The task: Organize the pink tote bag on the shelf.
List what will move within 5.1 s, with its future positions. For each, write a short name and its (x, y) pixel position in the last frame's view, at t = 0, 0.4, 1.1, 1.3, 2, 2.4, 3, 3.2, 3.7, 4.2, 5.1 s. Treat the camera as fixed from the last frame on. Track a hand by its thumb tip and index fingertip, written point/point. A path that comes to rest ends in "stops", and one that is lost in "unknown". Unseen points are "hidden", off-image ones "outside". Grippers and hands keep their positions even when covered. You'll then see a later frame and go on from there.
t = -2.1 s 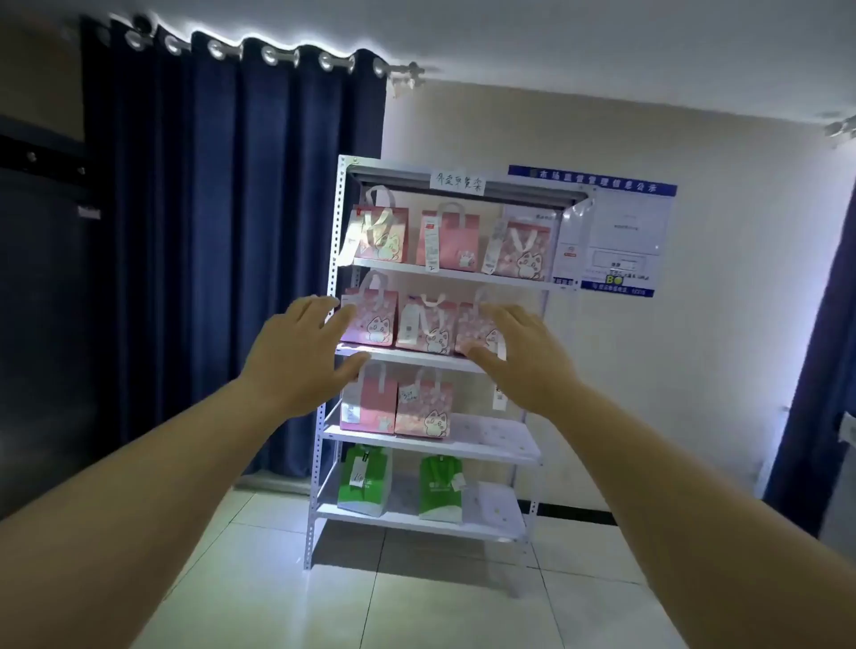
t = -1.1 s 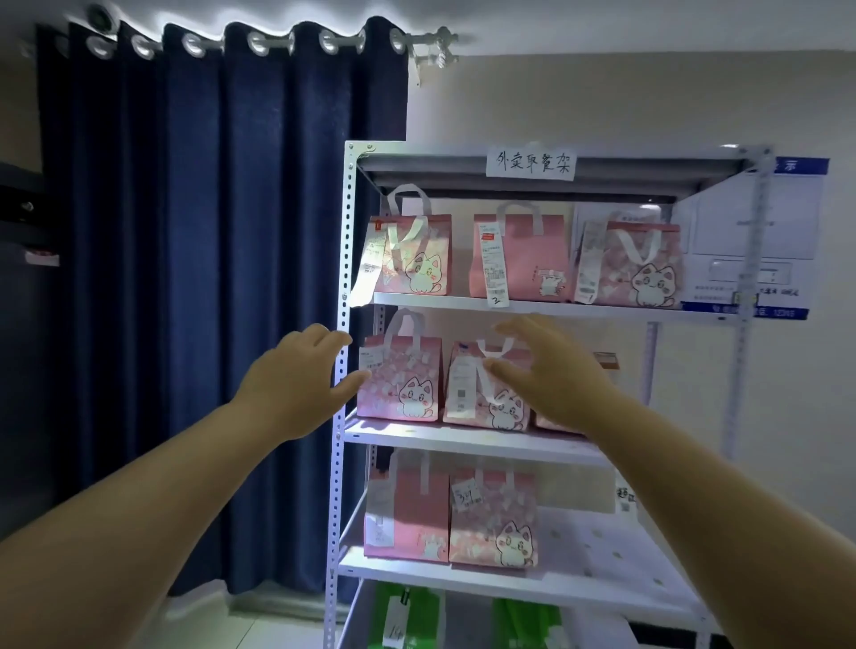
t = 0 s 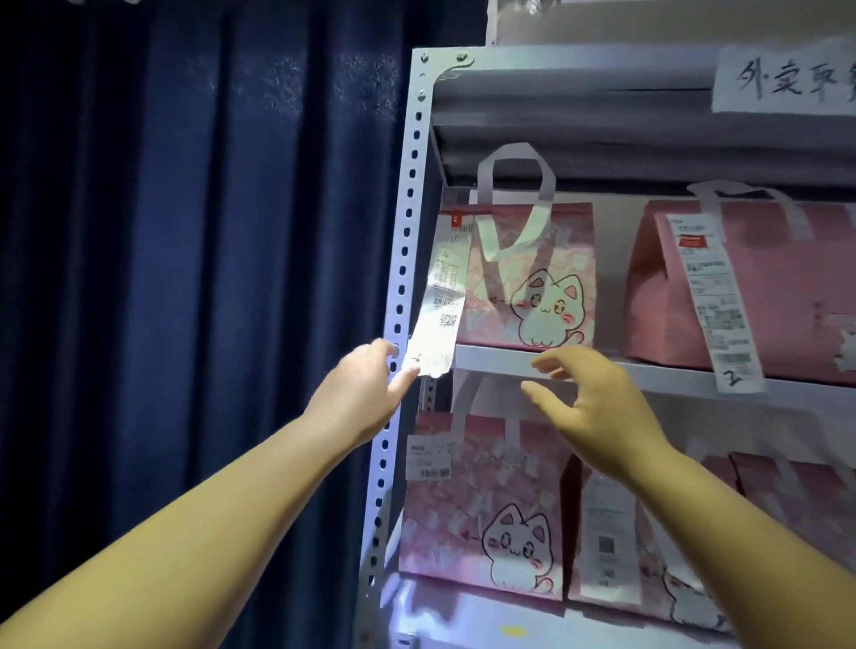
left hand: (414, 361)/(393, 345) (421, 372)/(412, 345) (448, 363)/(434, 347) (505, 358)/(492, 347) (742, 359)/(711, 330) (724, 356)/(718, 335) (741, 355)/(725, 338) (791, 355)/(771, 343) outside outside outside
right hand: (525, 383)/(529, 365) (511, 375)/(515, 359) (542, 365)/(545, 355) (591, 359)/(592, 355) (818, 363)/(825, 351) (830, 363)/(833, 353) (822, 367)/(824, 367) outside outside outside outside

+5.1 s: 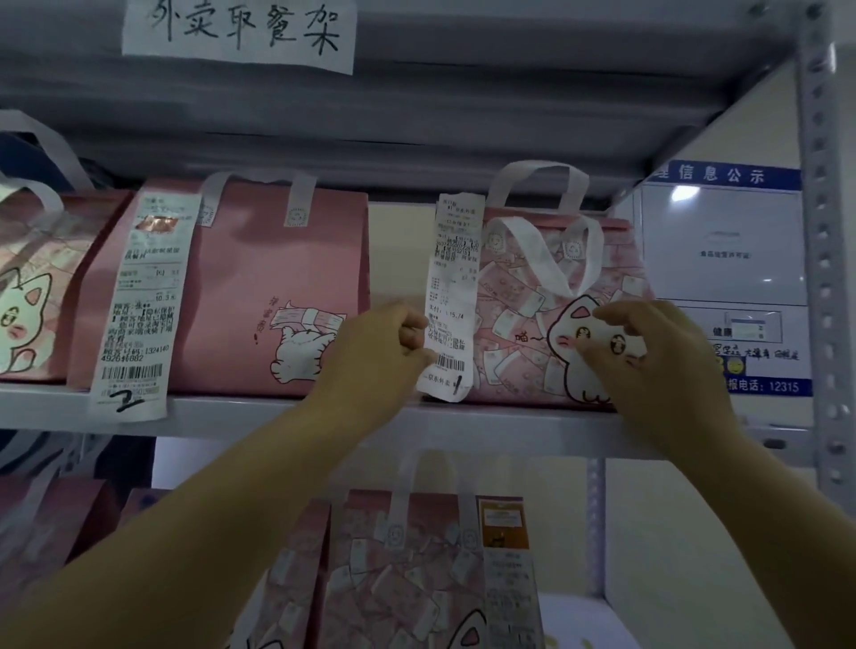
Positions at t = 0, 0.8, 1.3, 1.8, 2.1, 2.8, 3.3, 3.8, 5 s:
pink cat tote bag with small JB022 label: (47, 542) (47, 542) (47, 542) (47, 542) (47, 542) outside outside stops
pink cat tote bag with 046 receipt and blue tape: (274, 582) (274, 582) (274, 582) (274, 582) (274, 582) (274, 582) (274, 582) (274, 582) (210, 607)
left hand: (435, 349)/(430, 325) (118, 439)/(136, 415) outside outside outside outside outside (3, 642)/(17, 608) (88, 577)/(93, 559)
right hand: (582, 340)/(596, 310) (321, 399)/(335, 389) outside outside outside (13, 634)/(62, 592) outside/(35, 590) outside/(179, 629) (275, 624)/(302, 571)

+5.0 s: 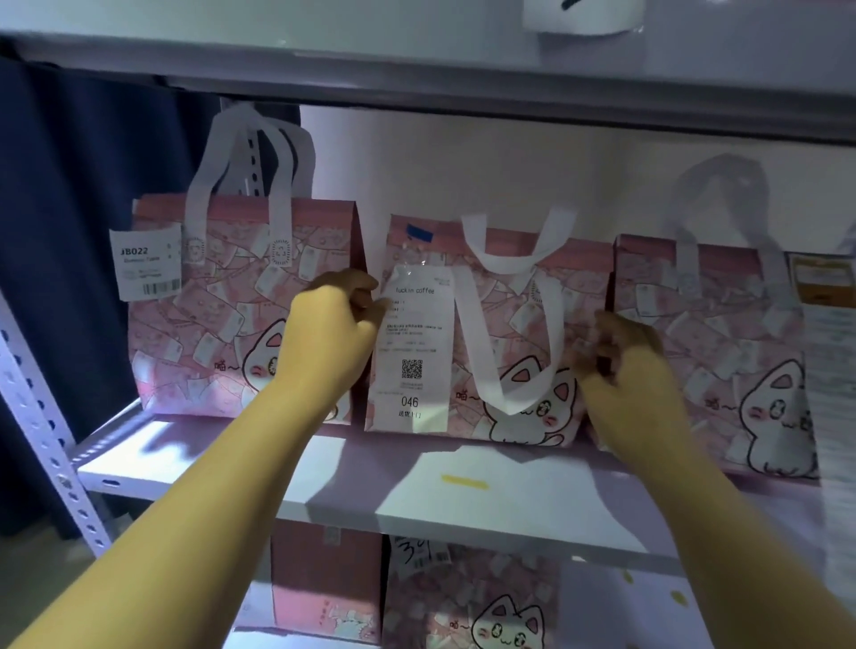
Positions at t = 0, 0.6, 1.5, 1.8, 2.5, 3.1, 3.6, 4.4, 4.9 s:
pink cat tote bag with long receipt and orange sticker: (722, 359) (722, 359) (709, 356) (716, 352) outside hidden hidden hidden hidden
left hand: (380, 296)/(373, 281) (525, 369)/(518, 364) (640, 423)/(598, 376) (627, 419)/(601, 371) (721, 466)/(708, 404) outside unknown
right hand: (575, 352)/(592, 309) (693, 438)/(701, 413) (827, 448)/(827, 414) (839, 433)/(838, 403) outside unknown

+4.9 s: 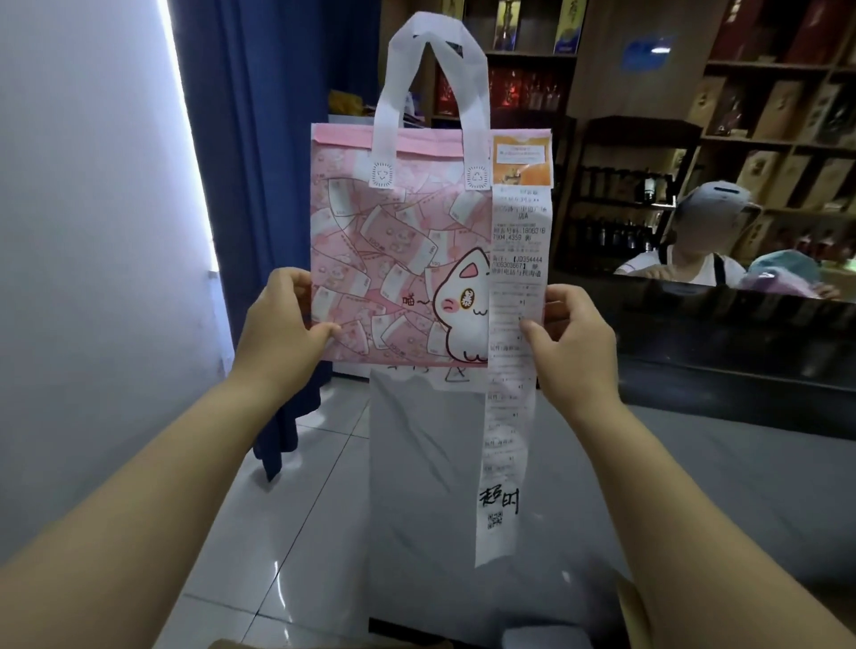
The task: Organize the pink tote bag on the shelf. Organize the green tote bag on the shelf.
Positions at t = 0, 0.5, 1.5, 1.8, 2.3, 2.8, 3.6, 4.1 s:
pink cat tote bag with long receipt and orange sticker: (425, 248) (439, 234) (441, 232) (441, 232) (441, 232) hidden hidden hidden
left hand: (346, 322)/(322, 286) (375, 282)/(366, 261) (366, 284)/(354, 261) (324, 339)/(311, 322) outside unknown
right hand: (520, 314)/(530, 298) (506, 286)/(508, 273) (484, 273)/(490, 263) (437, 317)/(439, 308) (195, 596)/(197, 545) unknown

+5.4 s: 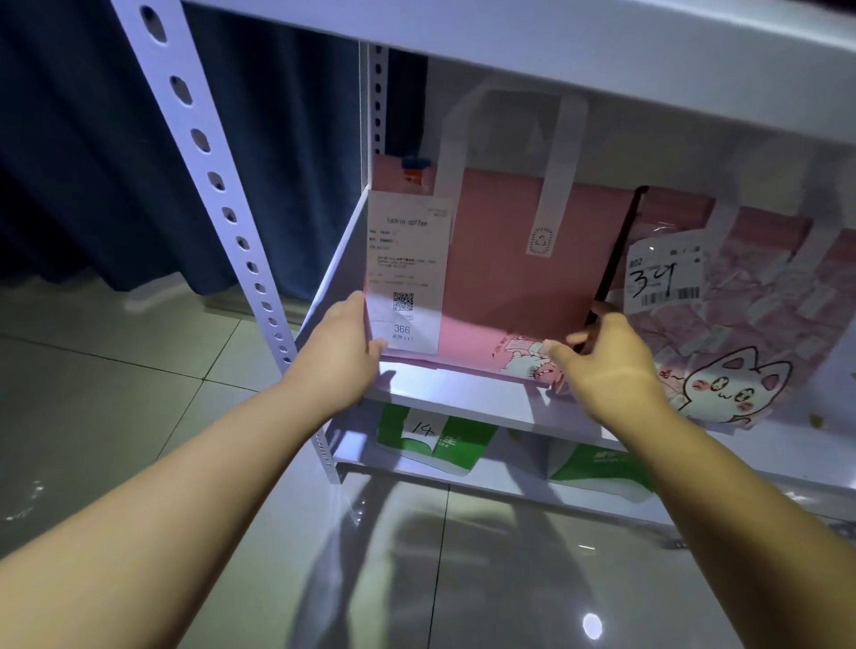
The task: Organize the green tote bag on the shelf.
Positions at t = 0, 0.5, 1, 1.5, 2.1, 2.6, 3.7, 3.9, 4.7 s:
plain pink tote bag with 366 receipt: (488, 274) (487, 278) (447, 279) stops
pink cat tote bag with handwritten 3-9 label: (729, 314) (729, 314) (729, 314) (699, 303) (678, 302) (666, 309) stops
green tote bag with receipt marked 14: (435, 436) (435, 436) (435, 436) (435, 436) (435, 436) (435, 436) (435, 436) (435, 436) (442, 417)
left hand: (382, 333)/(378, 310) (388, 336)/(381, 304) (552, 390)/(542, 356) (623, 369)/(596, 340) (632, 361)/(605, 336) (640, 415)/(622, 371) (440, 523)/(434, 498) (426, 496)/(419, 473) (400, 444)/(385, 419)
right hand: (545, 339)/(574, 334) (556, 339)/(580, 317) (671, 395)/(670, 381) (767, 398)/(822, 362) (774, 390)/(796, 352) (814, 429)/(833, 397) (546, 530)/(544, 521) (517, 505)/(517, 498) (472, 461)/(485, 434)

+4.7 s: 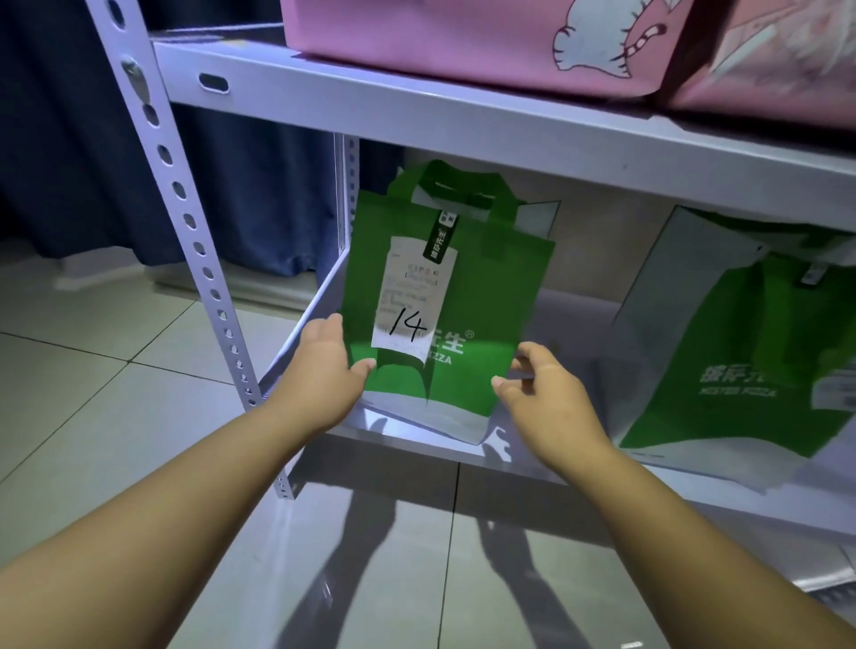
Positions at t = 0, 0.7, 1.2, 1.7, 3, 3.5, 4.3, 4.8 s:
green Mister Pizza tote bag with small label: (742, 361) (742, 361) (742, 361) (752, 368) (799, 388) stops
left hand: (371, 355)/(348, 320) (405, 374)/(387, 331) (685, 464)/(662, 432) (685, 412)/(658, 380) outside unknown
right hand: (495, 374)/(512, 339) (544, 377)/(548, 354) (839, 480)/(838, 470) (817, 455)/(831, 427) outside unknown

